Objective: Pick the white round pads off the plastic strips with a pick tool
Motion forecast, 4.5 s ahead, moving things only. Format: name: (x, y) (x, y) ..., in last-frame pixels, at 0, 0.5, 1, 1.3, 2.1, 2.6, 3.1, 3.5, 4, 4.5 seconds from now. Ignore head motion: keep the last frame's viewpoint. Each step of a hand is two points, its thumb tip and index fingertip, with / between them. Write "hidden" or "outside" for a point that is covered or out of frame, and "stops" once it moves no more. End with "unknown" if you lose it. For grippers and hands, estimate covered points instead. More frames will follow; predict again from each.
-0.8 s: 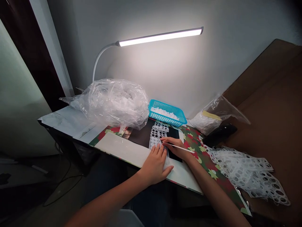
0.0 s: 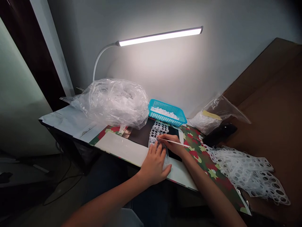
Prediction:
left hand: (171, 165)/(166, 149) (171, 167)/(163, 149) (169, 167)/(163, 151) (169, 167)/(164, 152) (169, 167)/(163, 151) (170, 168)/(164, 152) (170, 168)/(165, 153) (168, 164)/(158, 147) (162, 164)/(157, 152) (161, 164)/(157, 152)

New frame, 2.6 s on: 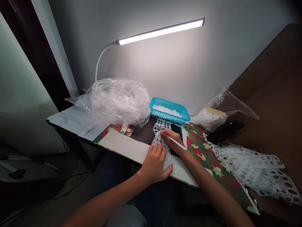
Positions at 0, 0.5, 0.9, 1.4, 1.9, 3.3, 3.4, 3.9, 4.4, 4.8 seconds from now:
thin white pick tool: (175, 141) (173, 142) (174, 140) (173, 141) (173, 140) (173, 144) (174, 144) (173, 146) (179, 141) (177, 147)
left hand: (172, 165)/(167, 149) (173, 165)/(167, 150) (170, 162)/(160, 145) (165, 161)/(159, 149) (163, 161)/(159, 149) (162, 160)/(160, 148) (162, 161)/(160, 148) (161, 160)/(160, 149) (161, 160)/(160, 149) (164, 164)/(163, 148)
right hand: (163, 134)/(159, 134) (160, 138)/(156, 138) (160, 139)/(157, 139) (158, 140)/(157, 141) (158, 140)/(158, 141) (159, 142)/(156, 143) (158, 143)/(156, 144) (158, 144)/(156, 146) (166, 132)/(162, 132) (162, 144)/(159, 143)

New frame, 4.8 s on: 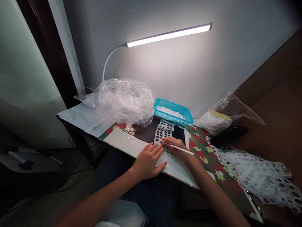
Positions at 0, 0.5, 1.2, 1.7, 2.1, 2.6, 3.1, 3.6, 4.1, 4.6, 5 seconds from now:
thin white pick tool: (179, 148) (178, 149) (178, 144) (173, 146) (173, 143) (177, 138) (176, 139) (177, 142) (182, 146) (182, 144) (180, 146)
right hand: (165, 145)/(161, 143) (164, 145)/(160, 144) (164, 141)/(161, 142) (162, 141)/(158, 141) (163, 139)/(159, 139) (164, 141)/(164, 143) (164, 141)/(163, 143) (164, 137)/(161, 137) (169, 142)/(165, 142) (168, 143)/(165, 144) (170, 137)/(165, 137)

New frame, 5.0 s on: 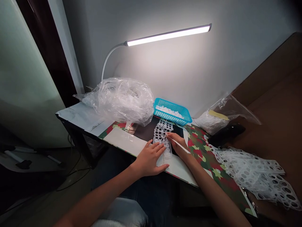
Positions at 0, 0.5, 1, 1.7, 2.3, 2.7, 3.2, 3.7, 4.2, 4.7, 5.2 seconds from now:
thin white pick tool: (179, 144) (184, 146) (183, 147) (190, 148) (186, 150) (183, 152) (186, 149) (183, 150) (181, 150) (179, 146) (175, 149)
left hand: (169, 166)/(167, 148) (169, 166)/(167, 148) (175, 169)/(171, 149) (174, 169)/(171, 149) (172, 168)/(172, 151) (173, 168)/(171, 152) (172, 169)/(171, 152) (172, 168)/(171, 153) (172, 168)/(171, 154) (172, 168)/(171, 152) (167, 164)/(169, 154)
right hand: (169, 136)/(165, 136) (171, 142)/(167, 143) (171, 143)/(167, 144) (177, 138)/(172, 136) (172, 147)/(168, 148) (171, 146)/(166, 146) (173, 141)/(169, 140) (168, 146)/(166, 148) (168, 145)/(164, 146) (170, 138)/(165, 136) (163, 145)/(159, 146)

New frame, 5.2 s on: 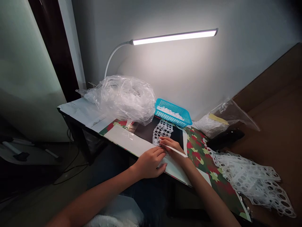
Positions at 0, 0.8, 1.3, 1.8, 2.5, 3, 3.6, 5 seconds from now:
thin white pick tool: (174, 150) (173, 151) (173, 148) (173, 148) (172, 149) (173, 144) (184, 141) (173, 147)
left hand: (166, 164)/(168, 155) (163, 162)/(164, 154) (163, 162)/(164, 156) (163, 162)/(163, 157) (163, 162)/(163, 158) (163, 163)/(164, 155) (161, 148)/(161, 139) (160, 158)/(162, 149)
right hand: (163, 145)/(159, 146) (162, 143)/(157, 143) (161, 142)/(157, 143) (159, 145)/(157, 146) (159, 145)/(155, 147) (163, 136)/(159, 137) (169, 136)/(166, 136) (160, 143)/(156, 145)

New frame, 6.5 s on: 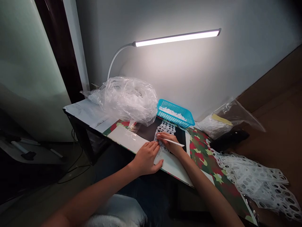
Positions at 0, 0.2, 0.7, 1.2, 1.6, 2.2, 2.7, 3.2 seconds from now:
thin white pick tool: (171, 141) (174, 137) (178, 146) (178, 147) (178, 147) (179, 140) (183, 147) (182, 147)
right hand: (160, 138)/(156, 140) (162, 133)/(159, 134) (166, 141)/(162, 142) (165, 144)/(161, 144) (165, 144)/(161, 145) (169, 134)/(165, 133) (169, 144)/(165, 143) (168, 146)/(165, 146)

